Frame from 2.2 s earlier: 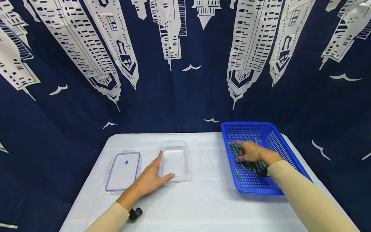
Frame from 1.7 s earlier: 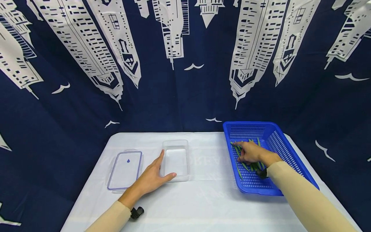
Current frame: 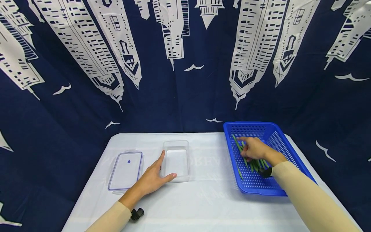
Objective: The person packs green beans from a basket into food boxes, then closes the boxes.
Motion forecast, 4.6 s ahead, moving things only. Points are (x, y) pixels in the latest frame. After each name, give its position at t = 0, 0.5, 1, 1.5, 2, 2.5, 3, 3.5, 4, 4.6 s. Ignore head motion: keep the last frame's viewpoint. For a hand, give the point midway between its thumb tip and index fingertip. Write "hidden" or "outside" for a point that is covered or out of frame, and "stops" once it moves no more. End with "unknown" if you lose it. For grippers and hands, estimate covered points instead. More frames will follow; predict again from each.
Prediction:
green bean: (241, 150) (240, 146) (238, 141) (228, 139) (215, 139) (203, 143) (195, 146) (186, 150) (177, 154) (175, 157)
right hand: (244, 147) (242, 142) (240, 137) (231, 136) (219, 138) (206, 141) (198, 144) (188, 146) (180, 151) (178, 154)

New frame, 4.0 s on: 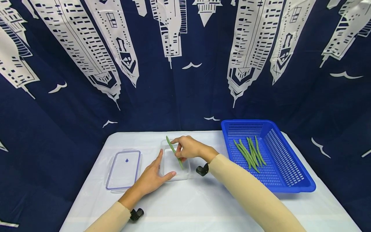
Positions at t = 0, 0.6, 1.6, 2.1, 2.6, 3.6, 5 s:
green bean: (175, 153) (173, 155) (172, 162) stops
right hand: (178, 149) (176, 152) (182, 148) (191, 143) (208, 137) (236, 146) (241, 165)

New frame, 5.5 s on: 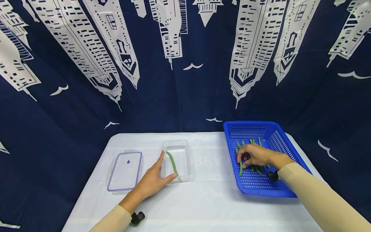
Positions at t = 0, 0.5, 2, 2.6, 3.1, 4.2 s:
green bean: (241, 162) (240, 158) (235, 141) (215, 143) (203, 146) (180, 152)
right hand: (244, 165) (243, 162) (237, 145) (219, 147) (207, 150) (183, 155)

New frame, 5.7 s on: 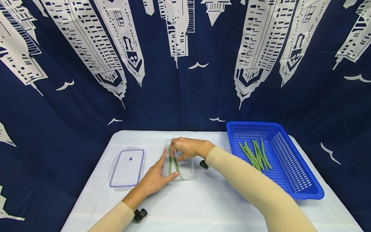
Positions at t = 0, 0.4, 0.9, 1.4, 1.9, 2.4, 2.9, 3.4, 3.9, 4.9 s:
right hand: (179, 160) (180, 159) (181, 156) (187, 153) (200, 150) (217, 146) (234, 142) (243, 144) (247, 152) (247, 157)

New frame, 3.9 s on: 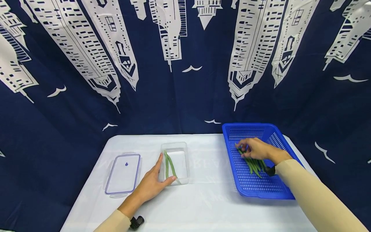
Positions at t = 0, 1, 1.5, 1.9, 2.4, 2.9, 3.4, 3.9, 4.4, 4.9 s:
green bean: (245, 159) (242, 160) (240, 159) (240, 159) (240, 158) (240, 153) (238, 146) (231, 142) (219, 143) (205, 144)
right hand: (243, 153) (243, 158) (244, 162) (243, 163) (243, 160) (243, 156) (240, 150) (235, 146) (223, 147) (209, 149)

